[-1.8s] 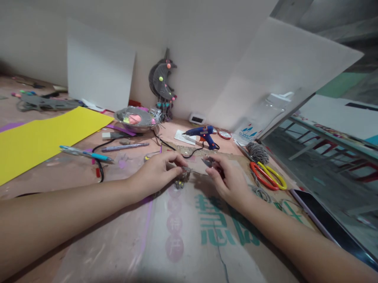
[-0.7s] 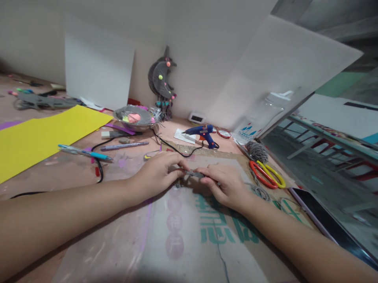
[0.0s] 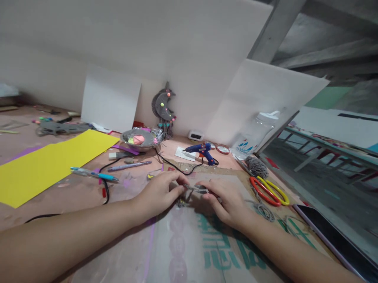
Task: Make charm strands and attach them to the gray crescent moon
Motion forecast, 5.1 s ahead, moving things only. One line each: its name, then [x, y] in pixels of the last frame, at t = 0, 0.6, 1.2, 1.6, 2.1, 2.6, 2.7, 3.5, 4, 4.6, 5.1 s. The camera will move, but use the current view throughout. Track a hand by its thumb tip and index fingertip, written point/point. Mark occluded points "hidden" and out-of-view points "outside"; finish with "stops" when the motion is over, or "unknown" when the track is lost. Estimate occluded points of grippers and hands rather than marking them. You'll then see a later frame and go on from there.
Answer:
slim pink metal-tipped craft tool: [201, 189] [200, 194] [202, 185] [202, 184] [198, 178] stops
left hand: [183, 188]/[187, 189] [181, 189]/[186, 191] [183, 188]/[187, 188] [184, 187]/[187, 187] [189, 191]/[187, 193] [189, 196]/[188, 199] [189, 194]/[189, 193] [189, 189]/[188, 194] [189, 192]/[190, 193] [189, 194]/[189, 195] [187, 191]/[190, 192]
right hand: [205, 195]/[198, 188] [202, 199]/[195, 191] [206, 191]/[198, 183] [205, 189]/[197, 179] [197, 195]/[195, 183] [195, 195]/[194, 195] [195, 194]/[195, 195] [194, 195]/[195, 195] [196, 195]/[191, 185] [204, 178]/[204, 184] [204, 204]/[200, 198]

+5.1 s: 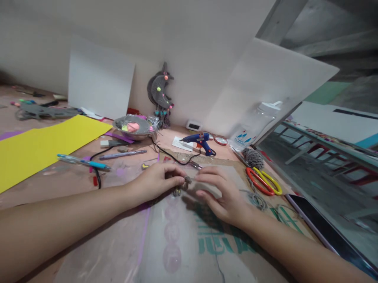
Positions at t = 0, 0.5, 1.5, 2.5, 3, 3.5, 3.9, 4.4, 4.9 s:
left hand: [184, 180]/[187, 181] [184, 181]/[186, 183] [186, 181]/[191, 154] [184, 180]/[185, 184] [183, 175]/[187, 175] [185, 182]/[189, 183] [185, 182]/[189, 182] [182, 182]/[190, 180] [185, 182]/[193, 181]
right hand: [201, 193]/[197, 186] [192, 185]/[192, 185] [193, 181]/[194, 185] [191, 185]/[190, 187] [193, 183]/[192, 184] [193, 186]/[192, 186] [190, 185]/[184, 181] [199, 174]/[196, 173] [199, 176]/[197, 173]

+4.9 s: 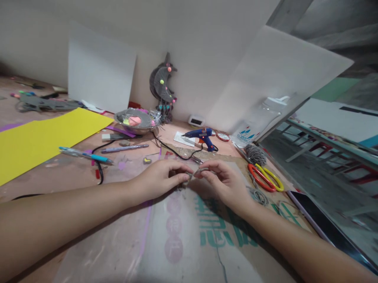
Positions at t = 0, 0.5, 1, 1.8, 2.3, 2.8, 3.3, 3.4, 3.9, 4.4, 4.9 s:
gray yarn charm strand with yellow heart: [194, 175] [199, 179] [194, 177] [199, 168] [197, 173] [196, 171] stops
left hand: [188, 177]/[196, 176] [188, 180]/[192, 181] [188, 180]/[192, 182] [186, 171]/[195, 169] [195, 189]/[196, 177] [191, 178]/[196, 176] stops
right hand: [202, 171]/[200, 168] [210, 181]/[201, 179] [203, 172]/[194, 167] [207, 165]/[203, 163] [207, 165]/[206, 167] [205, 167]/[204, 168] [205, 166]/[204, 168] [205, 166]/[203, 168] stops

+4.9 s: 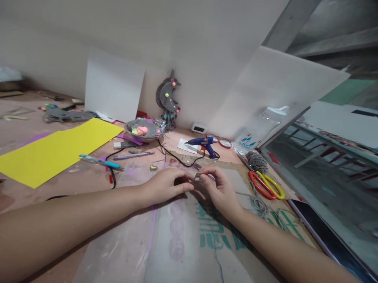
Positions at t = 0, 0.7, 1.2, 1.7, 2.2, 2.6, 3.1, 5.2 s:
gray yarn charm strand with yellow heart: [196, 178] [196, 178] [208, 174] [214, 188] [202, 191] [213, 181] [217, 183] [212, 189]
gray yarn charm strand with yellow heart: hidden hidden [183, 188] [183, 188] [182, 189] [199, 162] [209, 179] hidden
left hand: [192, 186]/[194, 182] [189, 186]/[194, 184] [183, 173]/[190, 172] [176, 176]/[179, 176] [188, 182]/[188, 182] [199, 160]/[199, 161] [214, 172]/[214, 174] unknown
right hand: [202, 175]/[202, 176] [203, 175]/[202, 176] [214, 163]/[215, 167] [222, 171]/[224, 176] [208, 177]/[209, 181] [222, 166]/[221, 171] [228, 171]/[228, 175] [222, 179]/[216, 181]

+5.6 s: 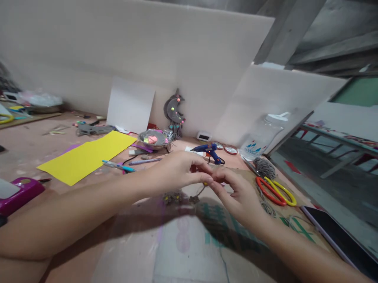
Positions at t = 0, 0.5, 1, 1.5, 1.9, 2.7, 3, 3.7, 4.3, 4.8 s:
gray yarn charm strand with yellow heart: [200, 192] [199, 185] [200, 178] [201, 184] [197, 187] [201, 183] [203, 190] stops
gray yarn charm strand with yellow heart: [178, 197] [178, 197] [178, 197] [178, 197] [178, 197] [178, 197] [178, 197] [187, 188] [196, 181] [199, 193]
left hand: [215, 180]/[214, 181] [206, 172]/[205, 178] [203, 171]/[200, 175] [208, 176]/[201, 180] [204, 172]/[200, 176] [210, 177]/[205, 181] [196, 171]/[196, 174] unknown
right hand: [211, 180]/[211, 184] [206, 185]/[200, 172] [203, 183]/[197, 178] [202, 185]/[198, 180] [198, 188]/[195, 187] [211, 178]/[210, 178] [211, 177]/[210, 179] [211, 180]/[209, 183] stops

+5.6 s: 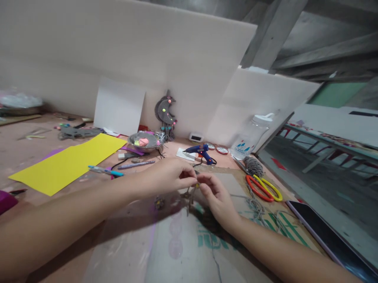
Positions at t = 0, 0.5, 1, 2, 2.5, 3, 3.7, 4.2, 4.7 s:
gray yarn charm strand with yellow heart: [194, 195] [189, 206] [189, 206] [190, 206] [191, 206] [194, 207] [197, 189] [198, 183] [203, 182]
gray yarn charm strand with yellow heart: [188, 193] [183, 189] [173, 185] [182, 190] [182, 191] [183, 192] [184, 193] [190, 190] [199, 188]
left hand: [195, 180]/[194, 185] [189, 179]/[189, 182] [178, 176]/[180, 178] [196, 187]/[196, 188] [189, 183]/[193, 184] [189, 186]/[190, 189] [200, 184]/[197, 184] [199, 180]/[198, 184] [205, 176]/[207, 191]
right hand: [199, 184]/[195, 179] [192, 185]/[188, 176] [196, 198]/[191, 198] [199, 189]/[200, 194] [201, 182]/[198, 186] [192, 200]/[187, 198] [204, 180]/[193, 174] [204, 181]/[197, 172] [211, 170]/[210, 173]

